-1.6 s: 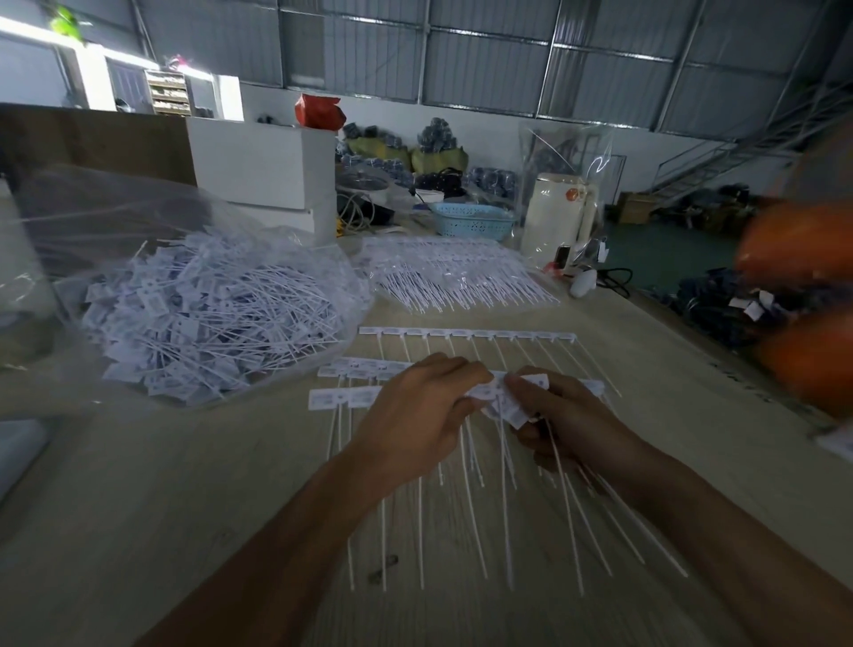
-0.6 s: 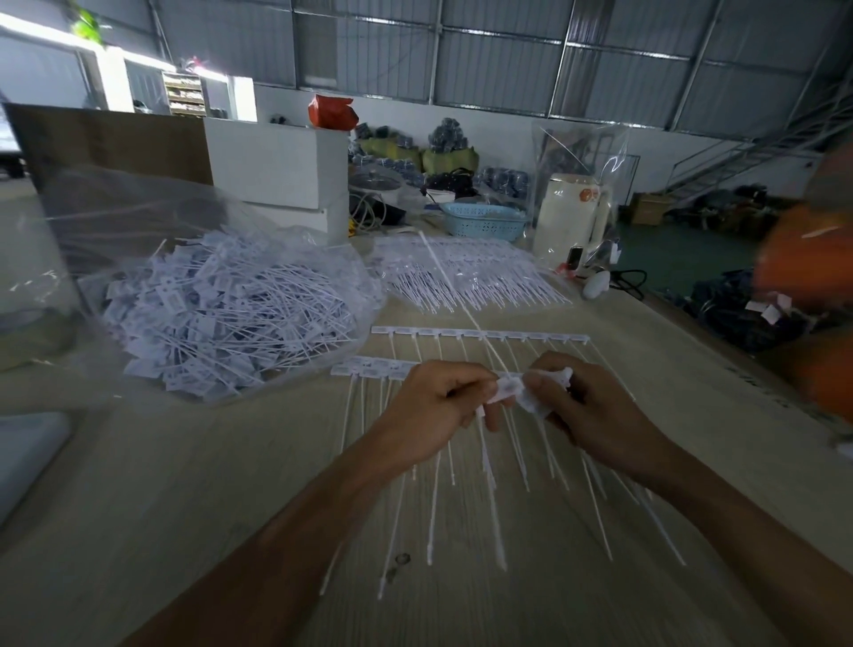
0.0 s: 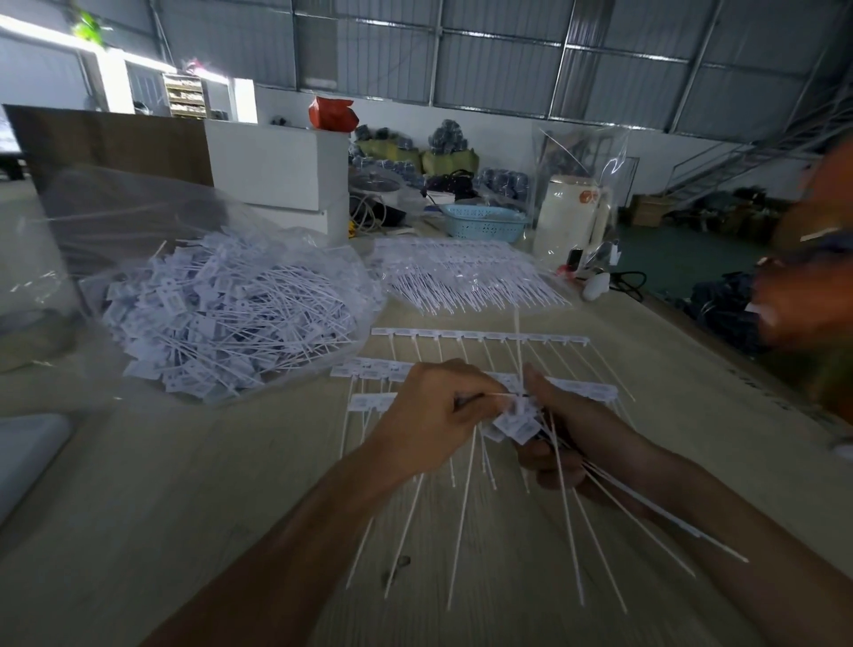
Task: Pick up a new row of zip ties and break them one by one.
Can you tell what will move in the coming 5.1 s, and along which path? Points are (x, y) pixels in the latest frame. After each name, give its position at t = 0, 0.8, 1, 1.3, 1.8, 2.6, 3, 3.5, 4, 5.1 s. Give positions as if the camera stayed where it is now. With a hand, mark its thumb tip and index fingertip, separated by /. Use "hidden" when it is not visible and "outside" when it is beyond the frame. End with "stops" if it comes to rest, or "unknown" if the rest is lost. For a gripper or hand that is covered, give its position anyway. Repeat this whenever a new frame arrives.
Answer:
row of white zip ties: (514, 418) (523, 397) (521, 407) (524, 407) (523, 413) (500, 425) (502, 415) (507, 407) (521, 407) (524, 392)
left hand: (506, 393)/(512, 397) (487, 389)/(496, 391) (482, 393)/(490, 385) (492, 400)/(483, 412) (498, 396)/(501, 390) (496, 402)/(494, 383) (484, 402)/(498, 393) (486, 409)/(504, 370) (478, 395)/(492, 407) (482, 389)/(495, 365)
right hand: (518, 369)/(507, 429) (525, 382)/(518, 407) (522, 372)/(526, 424) (520, 366)/(542, 428) (515, 375)/(539, 432) (498, 392)/(512, 454) (484, 399)/(467, 406) (501, 383)/(492, 412) (511, 393)/(523, 429) (519, 384)/(505, 394)

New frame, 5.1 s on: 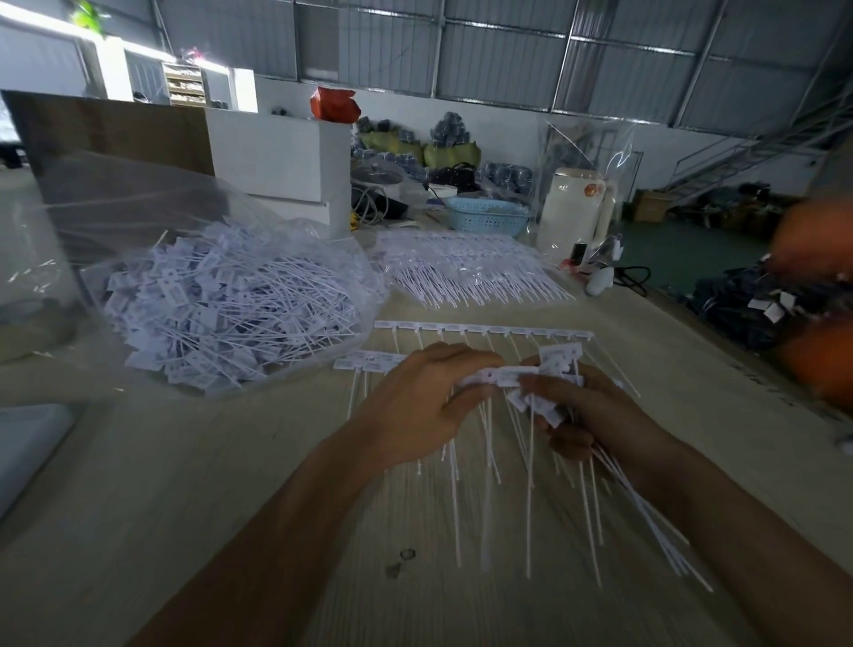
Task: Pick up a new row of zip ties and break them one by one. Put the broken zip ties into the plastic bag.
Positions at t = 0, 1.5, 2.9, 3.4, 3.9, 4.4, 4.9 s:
row of white zip ties: (530, 386) (541, 376) (327, 109) hidden hidden hidden hidden
row of white zip ties: (389, 363) (389, 363) (389, 363) (389, 363) (470, 388) (541, 373) (481, 377)
left hand: (488, 382)/(501, 358) (466, 381)/(491, 362) (318, 394)/(317, 345) (304, 418)/(319, 400) (414, 367)/(430, 355) (520, 368)/(517, 358) (506, 314)/(496, 335)
right hand: (525, 377)/(511, 388) (524, 367)/(514, 378) (267, 107)/(296, 70) (214, 352)/(154, 282) (522, 343)/(513, 348) (602, 381)/(601, 385) (616, 385)/(609, 385)

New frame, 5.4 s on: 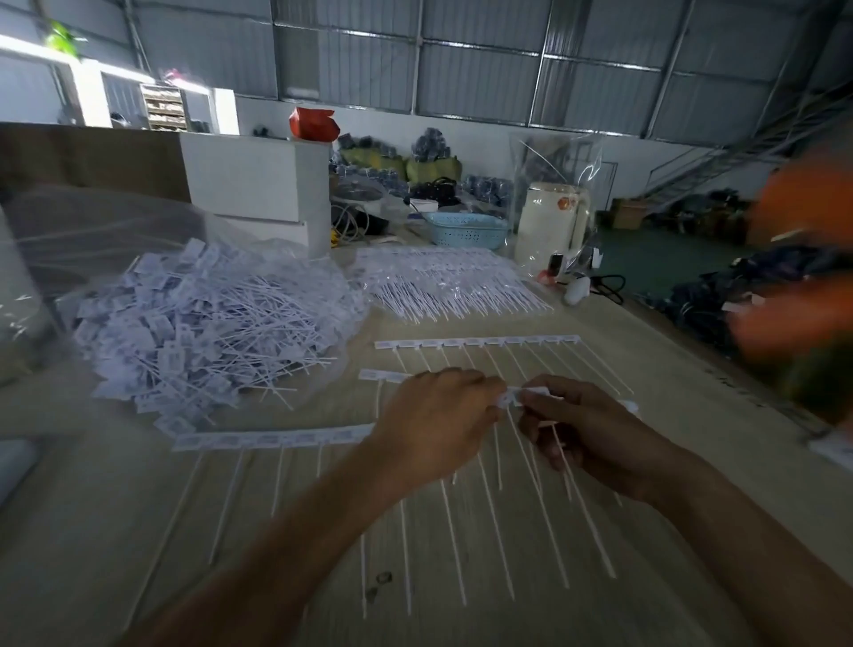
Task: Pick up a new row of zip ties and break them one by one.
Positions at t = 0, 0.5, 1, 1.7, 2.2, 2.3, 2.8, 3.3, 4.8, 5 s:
row of white zip ties: (380, 432) (370, 454) (372, 413) (380, 429) (395, 415) (393, 421) (425, 416) (458, 402) (471, 389) (480, 389)
left hand: (501, 405)/(504, 389) (504, 399)/(511, 414) (480, 408)/(486, 385) (492, 417)/(498, 396) (469, 407)/(477, 379) (470, 402)/(475, 393) (487, 418)/(485, 392) (459, 400)/(474, 384) (463, 400)/(471, 368) (446, 398)/(470, 378)
right hand: (521, 395)/(518, 413) (542, 370)/(534, 373) (511, 378)/(509, 409) (528, 383)/(517, 387) (500, 388)/(493, 411) (497, 391)/(493, 413) (514, 378)/(499, 399) (500, 381)/(491, 397) (496, 379)/(494, 390) (492, 383)/(494, 393)

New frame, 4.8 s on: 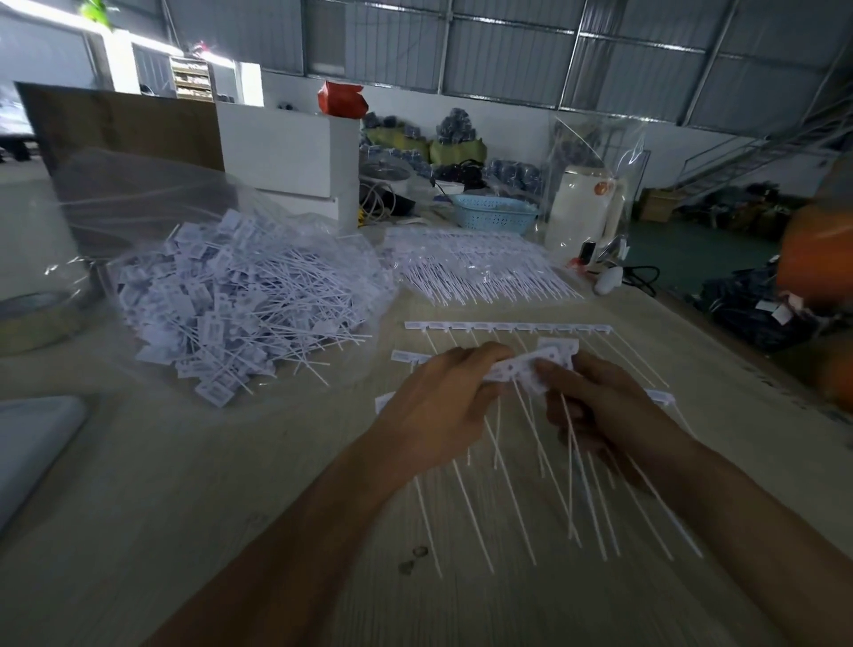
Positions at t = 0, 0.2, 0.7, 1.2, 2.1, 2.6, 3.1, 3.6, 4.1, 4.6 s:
row of white zip ties: (522, 370) (532, 369) (528, 374) (544, 364) (521, 377) (554, 361) (540, 363) (537, 371) (523, 356) (494, 225)
left hand: (503, 382)/(513, 350) (485, 379)/(510, 360) (510, 390)/(523, 361) (493, 371)/(503, 373) (514, 387)/(521, 356) (506, 371)/(515, 372) (503, 373)/(511, 346) (484, 378)/(497, 362) (490, 350)/(494, 344) (389, 256)/(396, 251)
right hand: (541, 363)/(536, 374) (536, 366)/(536, 376) (523, 373)/(513, 383) (549, 371)/(548, 383) (520, 376)/(520, 394) (555, 362)/(552, 358) (534, 364)/(527, 377) (526, 385)/(524, 359) (507, 364)/(516, 386) (468, 242)/(464, 259)

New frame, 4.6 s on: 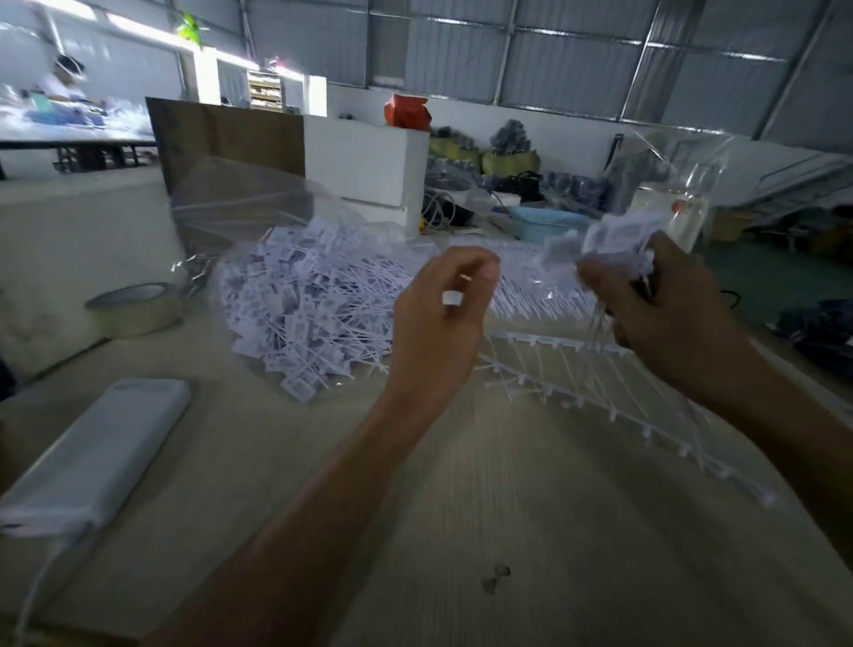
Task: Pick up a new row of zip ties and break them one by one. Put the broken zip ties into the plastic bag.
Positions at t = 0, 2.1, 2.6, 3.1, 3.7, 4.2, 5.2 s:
row of white zip ties: (613, 247) (290, 242) hidden hidden hidden hidden hidden
row of white zip ties: (606, 412) (606, 412) (591, 416) (618, 426) (505, 424) (490, 436) (483, 439)
right hand: (580, 262)/(578, 279) (279, 312)/(268, 239) (539, 334)/(518, 324) (807, 495)/(799, 488) (695, 421)/(695, 448) (691, 439)/(670, 438) (665, 418)/(649, 423)

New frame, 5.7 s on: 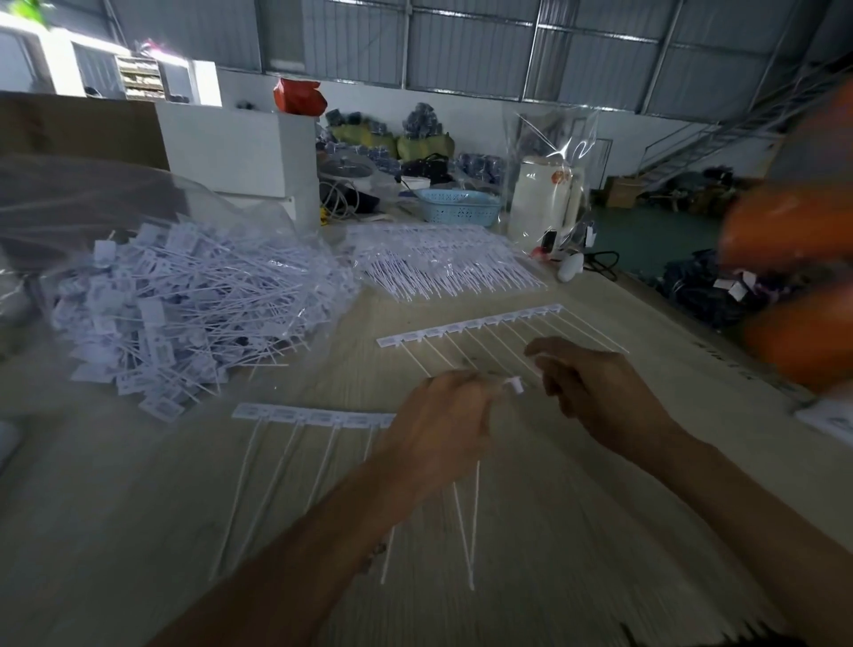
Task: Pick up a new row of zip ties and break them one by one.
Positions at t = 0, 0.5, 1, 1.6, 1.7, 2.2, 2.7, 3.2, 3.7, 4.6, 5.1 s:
row of white zip ties: (380, 420) (390, 398) (394, 410) (400, 398) (402, 396) (406, 401) (425, 391) (463, 389) (489, 386) (468, 397) (449, 423)
left hand: (491, 394)/(512, 379) (476, 390)/(489, 368) (490, 382)/(505, 384) (473, 387)/(479, 370) (466, 385)/(480, 377) (491, 396)/(489, 376) (464, 382)/(479, 373) (497, 386)/(496, 374) (472, 381)/(472, 385) (485, 393)/(478, 401) (466, 373)/(471, 392)
right hand: (548, 362)/(530, 359) (519, 367)/(517, 394) (544, 359)/(543, 359) (506, 370)/(494, 387) (507, 367)/(500, 381) (510, 371)/(506, 386) (505, 369)/(505, 373) (491, 387)/(484, 390) (504, 372)/(492, 385) (512, 379)/(512, 382) (507, 365)/(503, 366)

